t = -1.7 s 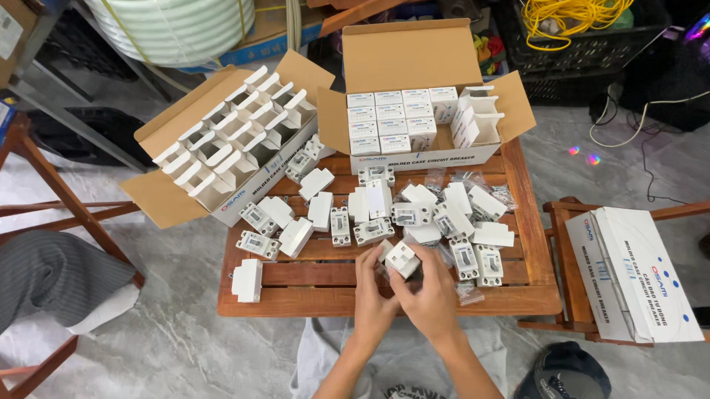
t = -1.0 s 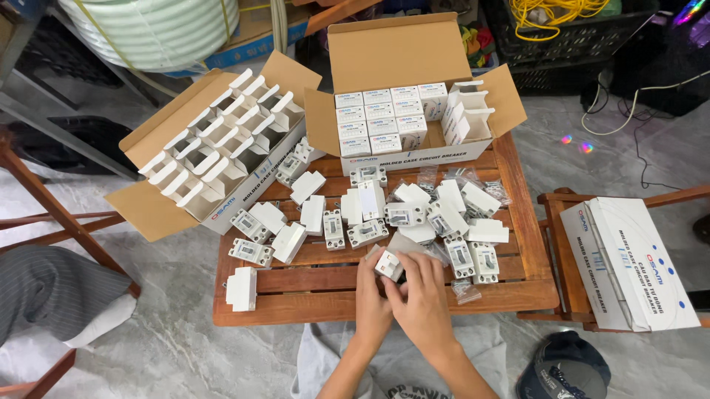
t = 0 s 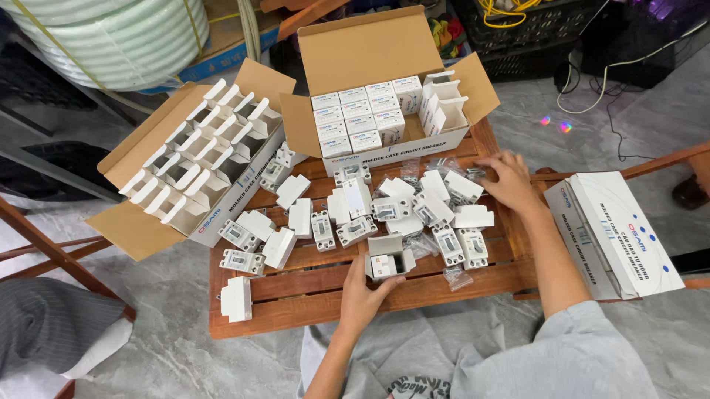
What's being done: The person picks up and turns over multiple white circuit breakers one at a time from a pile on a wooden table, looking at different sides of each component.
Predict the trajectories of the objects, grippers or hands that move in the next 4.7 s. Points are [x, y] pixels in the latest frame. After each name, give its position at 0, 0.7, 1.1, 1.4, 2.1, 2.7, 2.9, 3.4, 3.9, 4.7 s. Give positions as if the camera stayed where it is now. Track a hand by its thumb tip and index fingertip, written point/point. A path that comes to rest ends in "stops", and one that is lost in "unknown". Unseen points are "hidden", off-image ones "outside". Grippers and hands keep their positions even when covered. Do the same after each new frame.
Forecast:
small white product box: [389, 258] [388, 260] [388, 259] [383, 257] [379, 257] [386, 263] [382, 263] [382, 260] [384, 261] [378, 216]
small clear bag of screws: [477, 175] [452, 173] [397, 238] hidden hidden hidden hidden hidden hidden hidden
left hand: [401, 276]/[383, 256] [400, 276]/[383, 256] [400, 278]/[370, 243] [395, 279]/[377, 252] [391, 279]/[362, 257] [385, 276]/[378, 268] [385, 275]/[366, 259] [380, 274]/[382, 264] [387, 280]/[390, 269] [383, 232]/[370, 206]
right hand: [478, 179]/[474, 162] [467, 177]/[465, 171] [406, 240]/[396, 231] [394, 262]/[391, 260] [395, 261]/[386, 249] [400, 270]/[408, 247] [396, 267]/[392, 256] [392, 265]/[387, 258] [394, 274]/[391, 266] [399, 272]/[406, 249]

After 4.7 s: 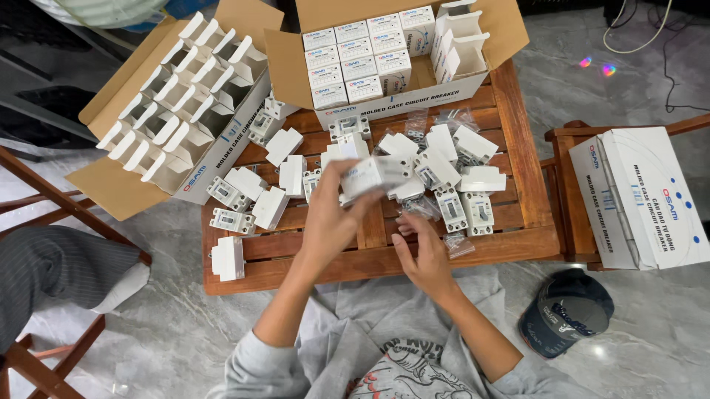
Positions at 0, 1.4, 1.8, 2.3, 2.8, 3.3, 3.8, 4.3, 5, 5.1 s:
small white product box: [368, 177] outside [445, 11] stops
white circuit breaker: [436, 171] [436, 171] [436, 171] [436, 171] [436, 171] [436, 171] [427, 175] [374, 193] [362, 200] [361, 200]
left hand: [375, 194]/[360, 165] outside outside/[427, 5] [400, 69]/[406, 64] [352, 222]/[356, 227] [352, 225]/[353, 232] [351, 225]/[353, 232] [359, 203]/[360, 180] [351, 203]/[356, 186] [350, 201]/[356, 185]
right hand: [395, 236]/[404, 211] [391, 231]/[392, 225] [390, 232]/[392, 228] [387, 228]/[388, 230] [384, 234]/[385, 240] [419, 189]/[439, 161] [420, 188]/[437, 164] [365, 209]/[391, 197] [353, 220]/[373, 202] [354, 221]/[372, 201]

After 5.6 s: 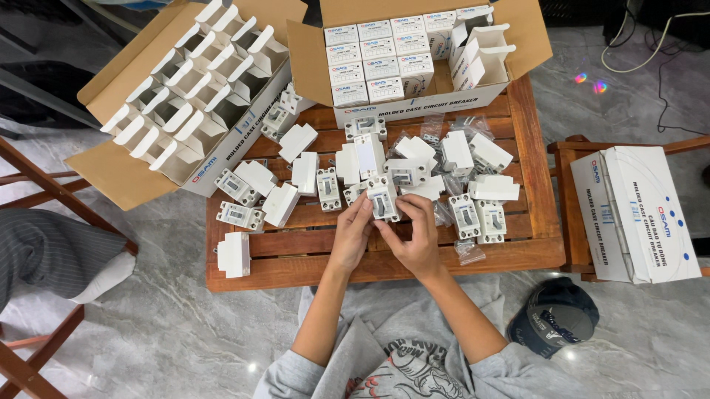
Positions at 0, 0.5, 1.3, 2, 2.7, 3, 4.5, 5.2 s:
white circuit breaker: [382, 199] [383, 199] [388, 200] [397, 203] [380, 201] [378, 200] [386, 197] [389, 200]
left hand: [370, 201]/[374, 185] [370, 202]/[371, 184] [385, 215]/[375, 182] [400, 226]/[382, 186] [369, 204]/[378, 183] [366, 206]/[376, 185] [375, 210]/[374, 182] [377, 210]/[378, 185]
right hand: [377, 219]/[397, 201] [379, 218]/[398, 200] [395, 217]/[402, 199] [408, 213]/[406, 216] [386, 224]/[388, 205] [386, 223]/[387, 205] [393, 216]/[396, 192] [388, 218]/[391, 196]

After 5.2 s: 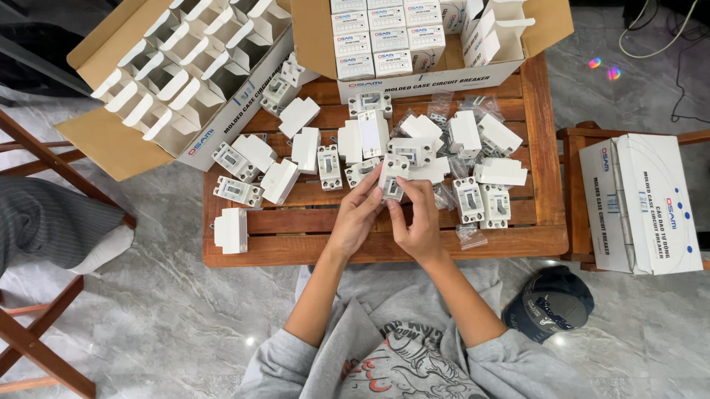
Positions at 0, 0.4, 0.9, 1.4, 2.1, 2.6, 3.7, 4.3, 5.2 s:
left hand: [380, 189]/[381, 163] [377, 189]/[383, 169] [369, 185]/[377, 165] [374, 192]/[374, 166] [370, 192]/[371, 166] [367, 192]/[370, 168] [375, 197]/[373, 181] [372, 194]/[374, 176] [362, 185]/[371, 167]
right hand: [391, 198]/[395, 174] [393, 204]/[389, 204] [395, 197]/[402, 179] [407, 194]/[416, 175] [398, 196]/[407, 177] [395, 199]/[404, 178] [405, 192]/[405, 176] [403, 196]/[406, 169] [387, 205]/[395, 180]

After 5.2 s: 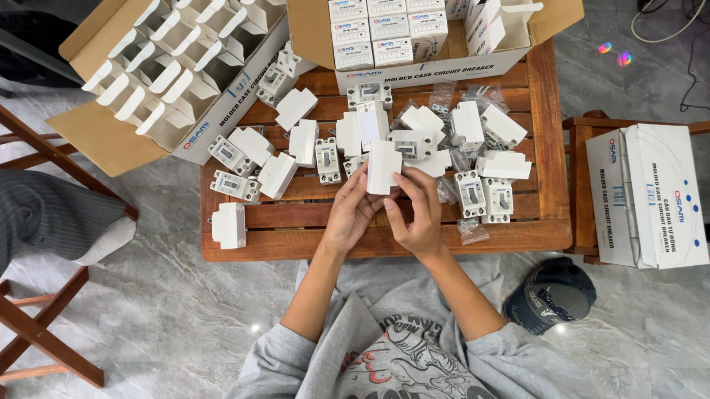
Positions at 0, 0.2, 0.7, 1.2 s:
left hand: [362, 177]/[372, 157] [366, 181]/[369, 159] [375, 187]/[368, 155] [374, 188]/[371, 161]

